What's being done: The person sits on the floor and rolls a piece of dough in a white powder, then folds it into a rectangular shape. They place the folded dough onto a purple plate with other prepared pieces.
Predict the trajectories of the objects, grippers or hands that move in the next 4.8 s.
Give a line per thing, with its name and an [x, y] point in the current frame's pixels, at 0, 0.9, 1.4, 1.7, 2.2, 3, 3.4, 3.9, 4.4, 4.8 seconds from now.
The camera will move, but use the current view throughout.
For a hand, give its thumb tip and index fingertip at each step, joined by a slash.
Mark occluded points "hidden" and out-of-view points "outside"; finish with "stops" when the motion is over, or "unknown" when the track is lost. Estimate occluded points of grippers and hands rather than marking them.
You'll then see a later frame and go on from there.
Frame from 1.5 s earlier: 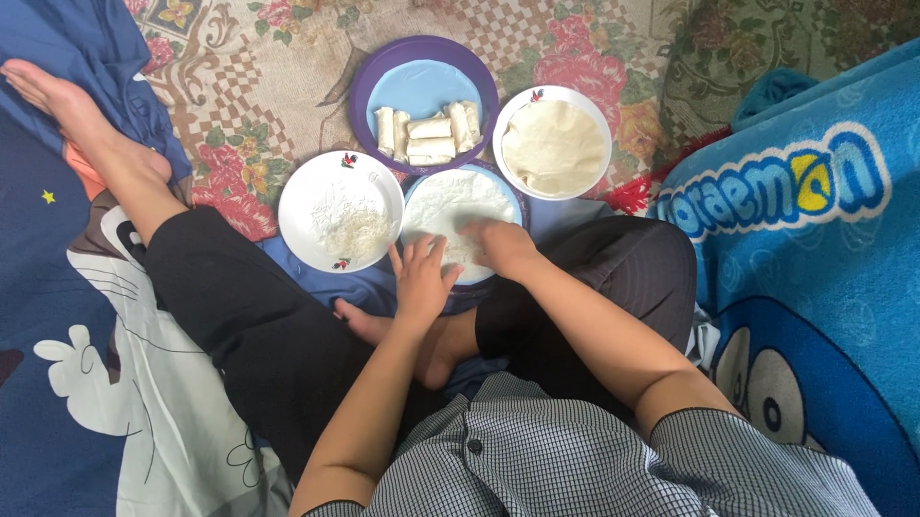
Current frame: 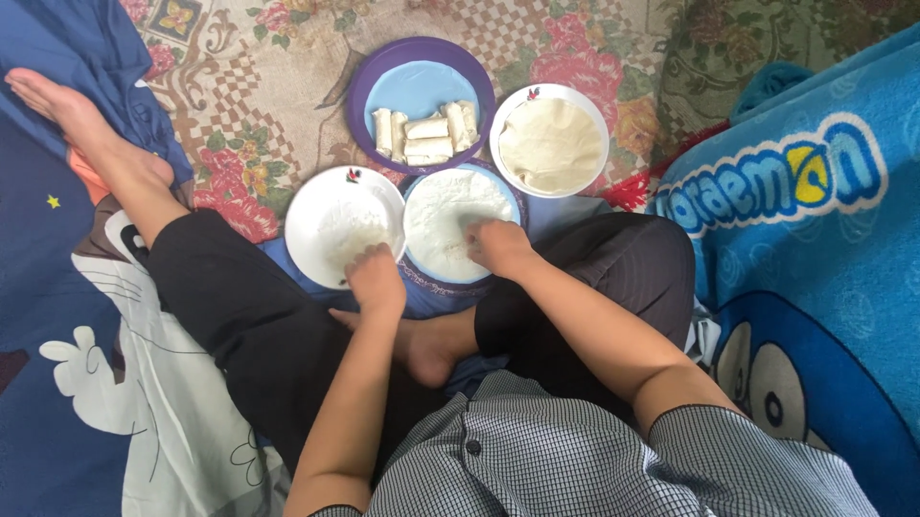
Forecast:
white plate with red motif holding white shreds: [345, 227] [348, 248] stops
left hand: [381, 260]/[385, 262] [415, 279]/[399, 266] [459, 264]/[449, 242] [462, 264]/[456, 244] [456, 262]/[455, 244] [456, 266]/[458, 255] [455, 267]/[447, 238] [445, 256]/[444, 256] [452, 257]/[448, 246] [442, 274]/[444, 246]
right hand: [476, 255]/[474, 246] [478, 258]/[474, 244] [482, 252]/[476, 247] [475, 256]/[473, 246] [472, 261]/[469, 245] [479, 262]/[476, 257] [488, 243]/[470, 228] [487, 245]/[471, 237] [480, 252]/[470, 254] [494, 246]/[493, 250]

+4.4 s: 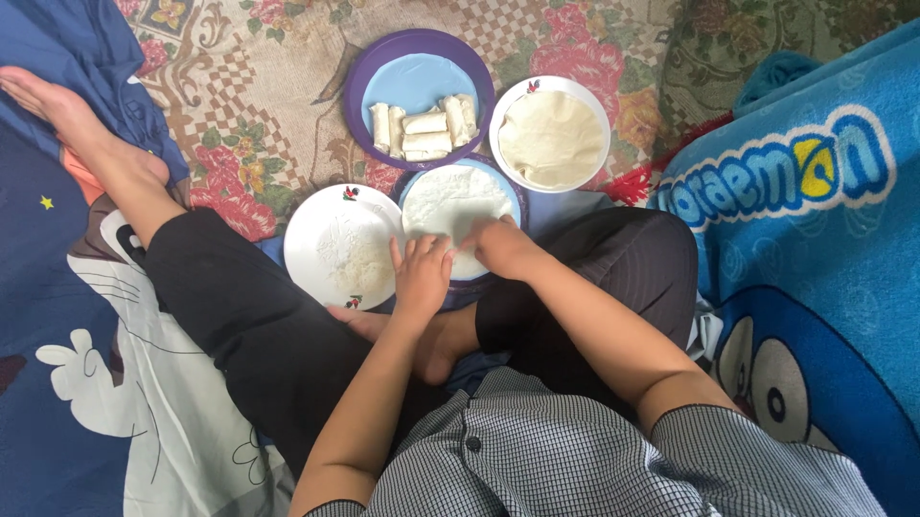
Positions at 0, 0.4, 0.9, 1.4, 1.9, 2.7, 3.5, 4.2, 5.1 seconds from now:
left hand: [452, 253]/[447, 242] [442, 271]/[444, 243] [447, 263]/[446, 236] [449, 262]/[447, 234] [457, 266]/[449, 245] [453, 249]/[454, 241] [468, 271]/[447, 238] [470, 270]/[453, 242] [445, 187]/[442, 178]
right hand: [480, 249]/[469, 250] [493, 242]/[492, 246] [485, 254]/[486, 261] [479, 250]/[475, 255] [479, 257]/[475, 244] [480, 241]/[464, 238] [481, 251]/[469, 252] [482, 252]/[479, 252] [458, 180]/[455, 179]

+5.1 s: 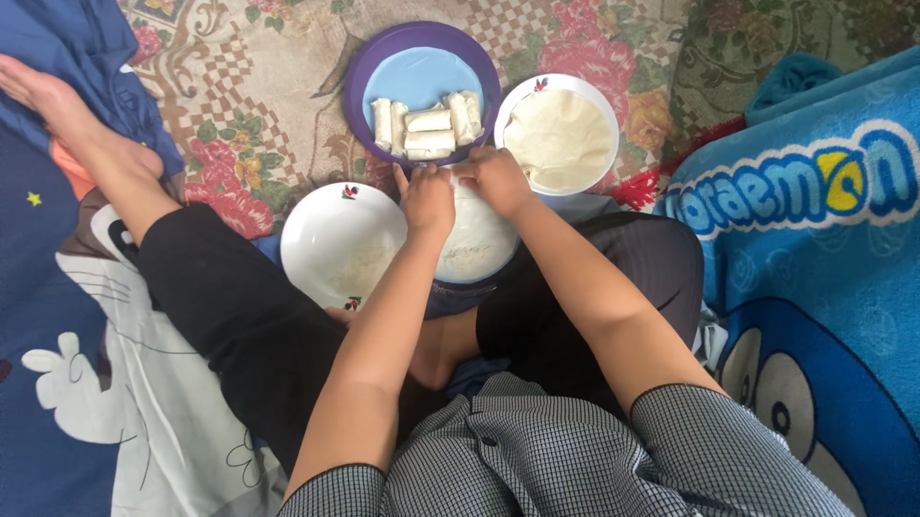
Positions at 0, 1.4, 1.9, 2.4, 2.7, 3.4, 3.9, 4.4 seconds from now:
left hand: [449, 188]/[446, 179] [458, 240]/[454, 232] [452, 196]/[447, 187] [450, 194]/[446, 185] [447, 233]/[444, 235] [367, 279]/[364, 264] [374, 272]/[372, 271] [375, 270]/[371, 268]
right hand: [462, 181]/[458, 181] [466, 225]/[462, 225] [461, 179]/[458, 176] [458, 185]/[464, 181] [463, 231]/[469, 234] [402, 269]/[399, 268] [382, 265]/[386, 262] [378, 273]/[381, 275]

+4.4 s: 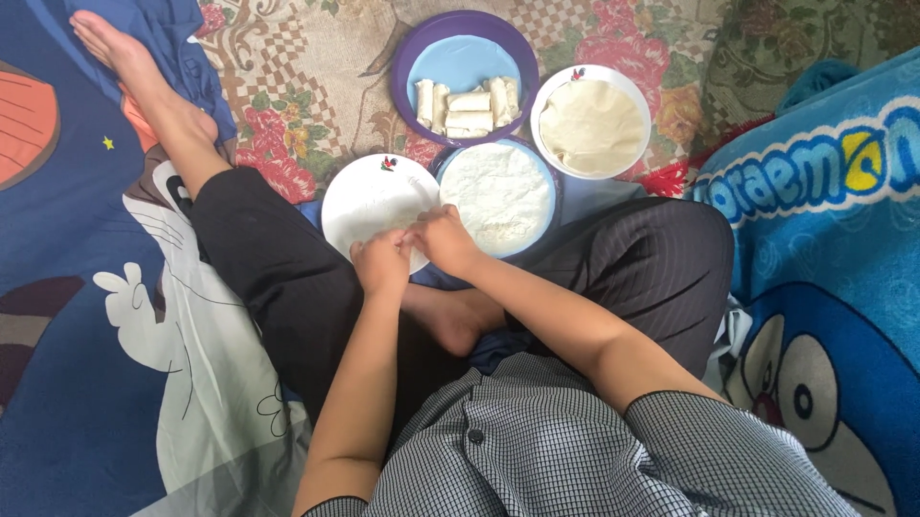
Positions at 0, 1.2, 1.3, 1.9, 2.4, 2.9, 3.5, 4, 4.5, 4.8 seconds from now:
left hand: [409, 239]/[406, 238] [485, 236]/[484, 231] [485, 237]/[482, 231] [494, 253]/[490, 226] [489, 243]/[488, 225] [493, 243]/[491, 228] [489, 231]/[487, 238] stops
right hand: [413, 241]/[415, 244] [507, 233]/[503, 228] [508, 232]/[505, 229] [505, 247]/[502, 228] [504, 238]/[500, 228] [501, 238]/[498, 228] [500, 232]/[507, 235] [501, 232]/[506, 235] [500, 232]/[503, 234] [499, 229]/[507, 227]

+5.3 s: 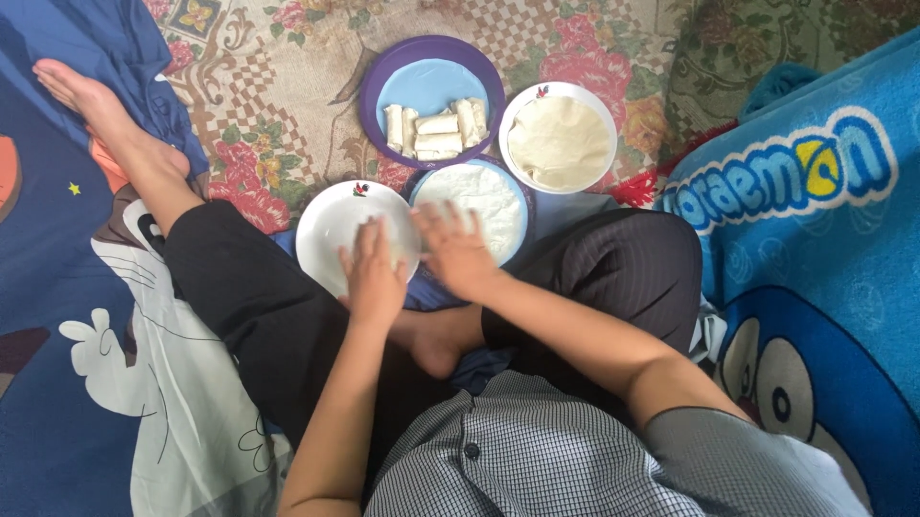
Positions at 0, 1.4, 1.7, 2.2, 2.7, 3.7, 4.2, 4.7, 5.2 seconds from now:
left hand: [403, 263]/[382, 220] [386, 255]/[386, 253] [439, 238]/[439, 237] [455, 242]/[457, 239] [458, 254]/[457, 246] [463, 252]/[462, 249] [466, 260]/[454, 236] [465, 259]/[464, 247] [479, 265]/[473, 239]
right hand: [426, 257]/[414, 209] [403, 250]/[405, 248] [456, 230]/[451, 230] [479, 240]/[477, 239] [479, 247]/[476, 245] [480, 246]/[475, 241] [485, 256]/[472, 233] [484, 260]/[477, 249] [506, 249]/[504, 247]

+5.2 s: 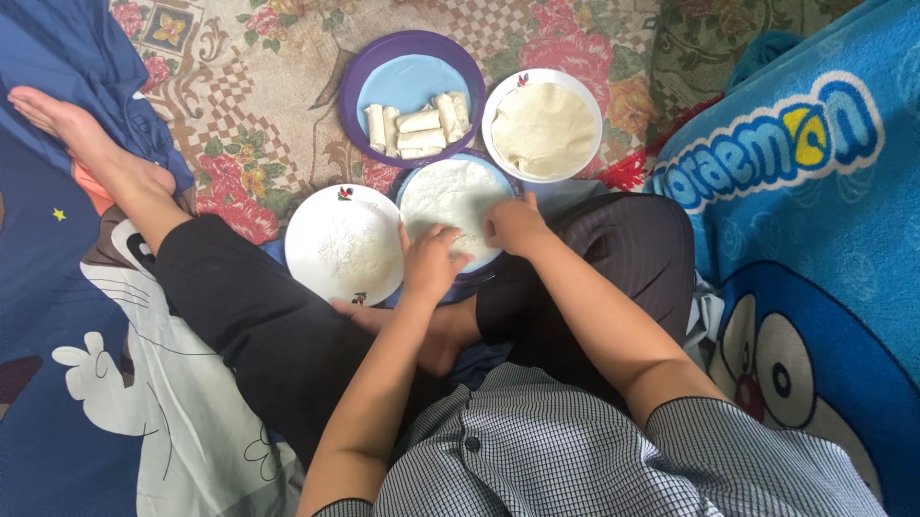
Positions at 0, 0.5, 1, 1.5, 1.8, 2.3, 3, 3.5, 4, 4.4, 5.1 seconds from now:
left hand: [467, 258]/[459, 233] [455, 255]/[461, 239] [456, 249]/[457, 241] [389, 251]/[381, 237] [372, 271]/[366, 254] [381, 272]/[376, 271] [367, 260]/[369, 264] [369, 264]/[368, 264] [367, 251]/[365, 249] [427, 229]/[425, 226] [475, 250]/[470, 245]
right hand: [494, 240]/[492, 238] [481, 249]/[475, 236] [479, 247]/[476, 241] [442, 251]/[438, 243] [394, 263]/[389, 259] [392, 252]/[391, 257] [386, 254]/[389, 258] [386, 259]/[390, 255] [380, 246]/[380, 247] [441, 224]/[438, 218] [482, 238]/[484, 241]

